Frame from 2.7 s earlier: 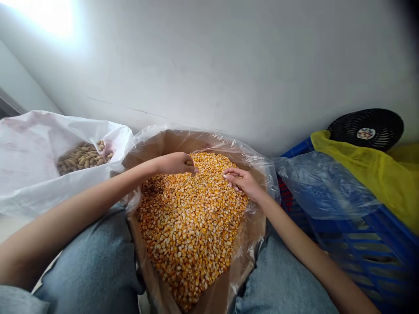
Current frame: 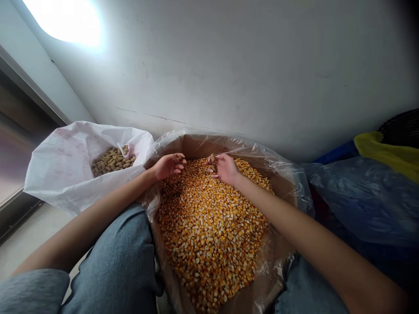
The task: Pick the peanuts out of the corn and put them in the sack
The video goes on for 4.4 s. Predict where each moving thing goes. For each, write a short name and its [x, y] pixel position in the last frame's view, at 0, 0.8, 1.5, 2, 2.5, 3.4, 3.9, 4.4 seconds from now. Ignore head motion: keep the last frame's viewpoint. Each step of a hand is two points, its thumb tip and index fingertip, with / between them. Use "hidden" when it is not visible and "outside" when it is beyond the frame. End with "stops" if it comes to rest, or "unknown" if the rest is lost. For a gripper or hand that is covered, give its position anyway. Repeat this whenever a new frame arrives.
handful of peanuts: [212, 162] hidden hidden hidden hidden [196, 170] [195, 177] [195, 184]
left hand: [180, 162]/[184, 158] [183, 172]/[181, 172] [183, 159]/[183, 163] unknown
right hand: [217, 157]/[210, 160] [208, 165]/[209, 168] [201, 166]/[201, 170] [182, 182]/[183, 185] [177, 186]/[183, 191] [196, 161]/[195, 166] [177, 193]/[176, 197] [186, 178]/[186, 182]

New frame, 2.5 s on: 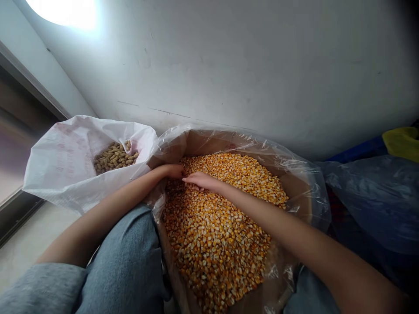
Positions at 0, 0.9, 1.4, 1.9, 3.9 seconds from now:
handful of peanuts: hidden [203, 167] [202, 175] [201, 182] [213, 139]
left hand: [184, 181]/[184, 182] [193, 151]/[193, 163] unknown
right hand: [183, 184]/[188, 189] [203, 158]/[201, 163] [181, 191]/[181, 195] [192, 176]/[192, 180] [199, 129]/[202, 132]

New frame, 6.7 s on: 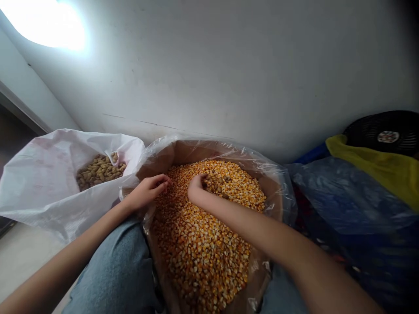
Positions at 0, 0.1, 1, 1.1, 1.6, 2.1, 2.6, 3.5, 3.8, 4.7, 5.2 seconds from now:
handful of peanuts: hidden hidden hidden hidden hidden hidden hidden hidden [210, 177] [206, 165] [203, 160]
left hand: [168, 184]/[172, 185] [169, 183]/[172, 184] [213, 185]/[213, 184] [213, 182]/[211, 182] [192, 175]/[190, 174] [196, 171]/[195, 176] [202, 203]/[194, 201] [229, 214]/[224, 211] [216, 169]/[219, 174] [213, 159]/[213, 161] [227, 179]/[220, 181]

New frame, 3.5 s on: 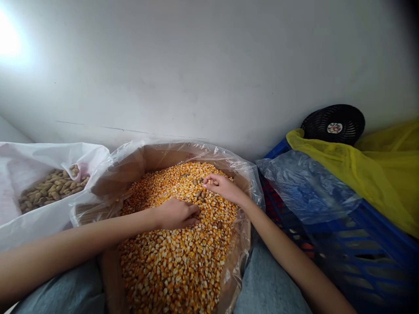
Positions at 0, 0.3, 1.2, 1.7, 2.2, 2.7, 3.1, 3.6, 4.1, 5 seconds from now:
handful of peanuts: hidden [176, 185] [174, 171] [171, 166] [168, 160] [178, 169] [171, 172] [165, 166] hidden hidden
small bunch of peanuts: hidden hidden [216, 185] [218, 179] [219, 172] [215, 172] [212, 172] [210, 169] [207, 166] hidden
left hand: [200, 221]/[196, 219] [182, 175]/[186, 180] [181, 164]/[181, 166] [201, 182]/[194, 185] [171, 154]/[172, 157] [185, 172]/[182, 172] [180, 161]/[180, 166] [168, 151]/[171, 159] [199, 198]/[197, 195] [81, 150]/[88, 150]
right hand: [205, 188]/[204, 187] [210, 180]/[210, 184] [210, 178]/[205, 179] [206, 180]/[203, 176] [217, 161]/[217, 169] [206, 169]/[205, 170] [208, 164]/[205, 167] [191, 168]/[189, 167] [201, 156]/[198, 161] [183, 154]/[186, 160]

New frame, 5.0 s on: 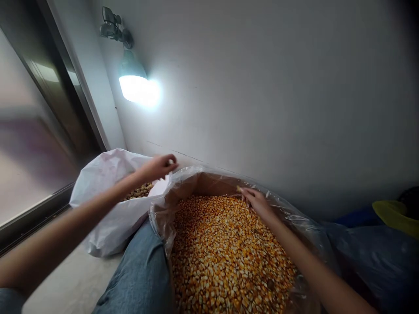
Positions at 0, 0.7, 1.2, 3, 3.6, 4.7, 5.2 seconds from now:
left hand: [179, 168]/[176, 167] [193, 192]/[196, 184] [218, 217]/[216, 214] [216, 217]/[207, 210] [205, 207]/[198, 200] [212, 219]/[204, 213] [252, 212]/[257, 206]
right hand: [241, 189]/[240, 195] [257, 245]/[254, 245] [278, 285]/[276, 283] [277, 261]/[271, 263] [279, 260]/[272, 261] stops

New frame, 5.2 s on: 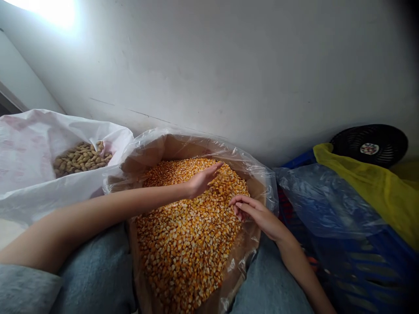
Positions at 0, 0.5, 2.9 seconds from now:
left hand: [215, 168]/[222, 162] [196, 179]/[192, 174] [167, 189]/[164, 189]
right hand: [238, 203]/[231, 205] [239, 203]/[233, 203] [237, 187]/[237, 192]

